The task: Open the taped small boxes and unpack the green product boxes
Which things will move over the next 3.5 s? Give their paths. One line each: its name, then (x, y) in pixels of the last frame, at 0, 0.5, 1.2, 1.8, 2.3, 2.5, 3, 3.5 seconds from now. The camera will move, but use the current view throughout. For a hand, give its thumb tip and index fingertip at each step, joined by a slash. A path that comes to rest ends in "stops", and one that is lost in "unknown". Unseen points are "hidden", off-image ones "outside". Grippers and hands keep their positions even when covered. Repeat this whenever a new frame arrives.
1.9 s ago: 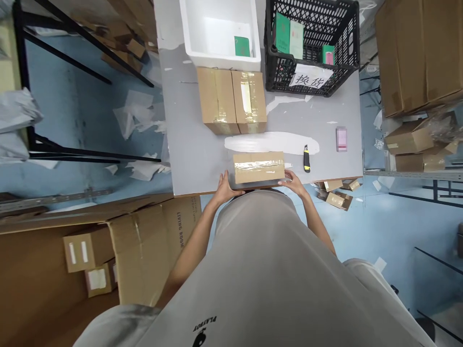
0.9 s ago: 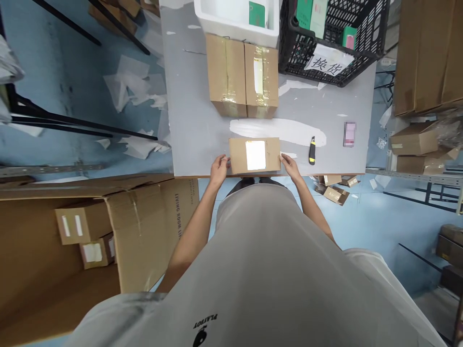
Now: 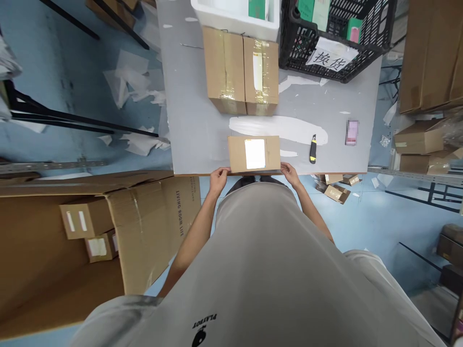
left hand: (227, 171)/(230, 170) (234, 163)/(232, 161) (232, 166)/(227, 159) (230, 159)/(231, 158) (226, 163)/(230, 163) (231, 171)/(232, 166) (224, 152)/(225, 151) (231, 151)/(235, 151)
right hand: (277, 167)/(278, 163) (282, 158)/(281, 154) (279, 163)/(279, 158) (278, 156)/(276, 156) (278, 163)/(276, 163) (277, 167)/(274, 166) (276, 151)/(276, 153) (285, 148)/(285, 150)

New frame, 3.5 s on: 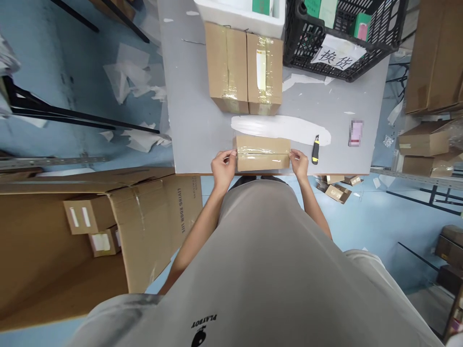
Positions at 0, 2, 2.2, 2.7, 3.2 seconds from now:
small taped cardboard box: (263, 153) (274, 154) (280, 155) (268, 151) (251, 153)
right hand: (288, 149)/(288, 151) (299, 151)/(300, 148) (301, 153)/(303, 148) (290, 151)/(289, 144) (274, 152)/(272, 146)

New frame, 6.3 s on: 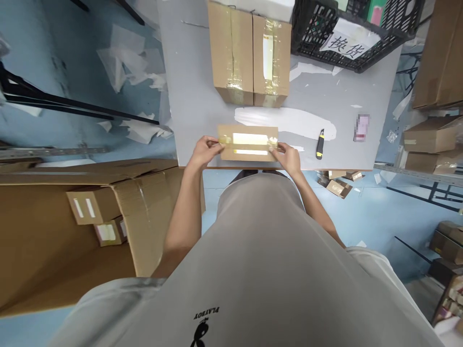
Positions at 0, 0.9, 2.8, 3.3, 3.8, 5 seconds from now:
small taped cardboard box: (247, 143) (264, 141) (255, 146) (267, 145) (276, 145) (252, 150)
left hand: (227, 145)/(217, 141) (241, 160)/(239, 156) (237, 134)/(234, 141) (251, 140)/(247, 139) (272, 154)/(266, 142) (225, 87)/(220, 77)
right hand: (270, 148)/(272, 144) (285, 160)/(285, 157) (276, 137)/(277, 140) (289, 135)/(288, 143) (297, 137)/(292, 145) (265, 86)/(273, 88)

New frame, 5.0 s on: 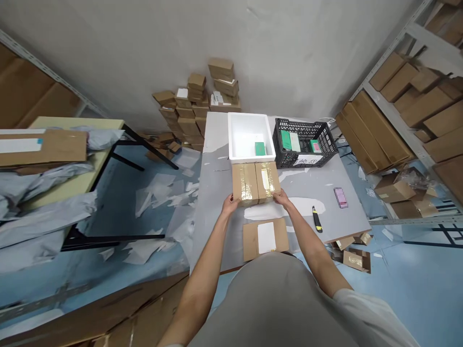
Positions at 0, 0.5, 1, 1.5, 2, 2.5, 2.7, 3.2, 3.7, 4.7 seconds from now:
small taped cardboard box: (265, 238) (265, 238) (268, 235) (279, 226) (292, 226) (292, 224) (291, 224) (294, 224) stops
pair of taped cardboard boxes: (256, 182) (232, 189) stops
yellow and black utility knife: (317, 220) (317, 220) (317, 220) (317, 220) (317, 220) (315, 210) (314, 209) (321, 214) (312, 218) (291, 228)
right hand: (268, 190)/(272, 189) (244, 194)/(249, 193) unknown

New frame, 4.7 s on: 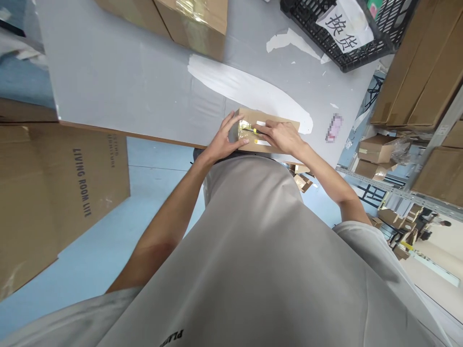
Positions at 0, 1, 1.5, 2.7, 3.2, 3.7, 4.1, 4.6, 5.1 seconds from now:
small taped cardboard box: (266, 132) (266, 132) (266, 133) (256, 135) (237, 128) (279, 127) stops
yellow and black utility knife: (257, 131) (259, 132) (293, 137) (305, 144) (284, 139) (311, 125) (300, 123) (281, 140) (266, 137)
left hand: (249, 144)/(245, 115) (248, 142)/(240, 115) (248, 140)/(238, 112) (252, 128)/(241, 102) (209, 111)/(184, 97) unknown
right hand: (259, 134)/(253, 127) (261, 140)/(261, 135) (290, 141)/(288, 138) (303, 147)/(301, 147) (270, 134)/(276, 141) (296, 126)/(301, 134) (291, 123)/(293, 129) (277, 144)/(273, 132) (259, 142)/(262, 126)

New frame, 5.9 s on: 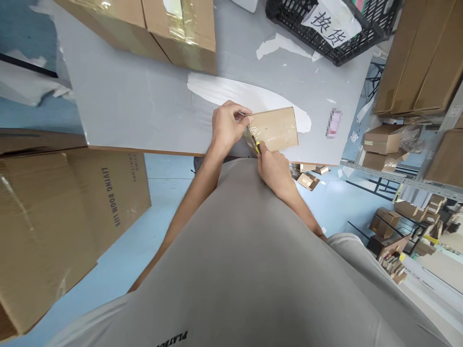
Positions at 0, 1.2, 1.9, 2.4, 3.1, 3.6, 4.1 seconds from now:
small taped cardboard box: (273, 130) (268, 126) (266, 129) (267, 131) (256, 135) (237, 130) (254, 129)
yellow and black utility knife: (255, 143) (295, 137) (291, 138) (290, 145) (299, 133) (277, 124) (292, 130)
left hand: (251, 118)/(249, 114) (292, 129)/(289, 117) (290, 132)/(288, 122) (290, 133)/(288, 124) (250, 136)/(231, 110) unknown
right hand: (254, 152)/(257, 136) (294, 140)/(292, 128) (292, 145)/(291, 131) (293, 154)/(290, 141) (295, 136)/(292, 137) (274, 127)/(272, 130) (288, 130)/(285, 128)

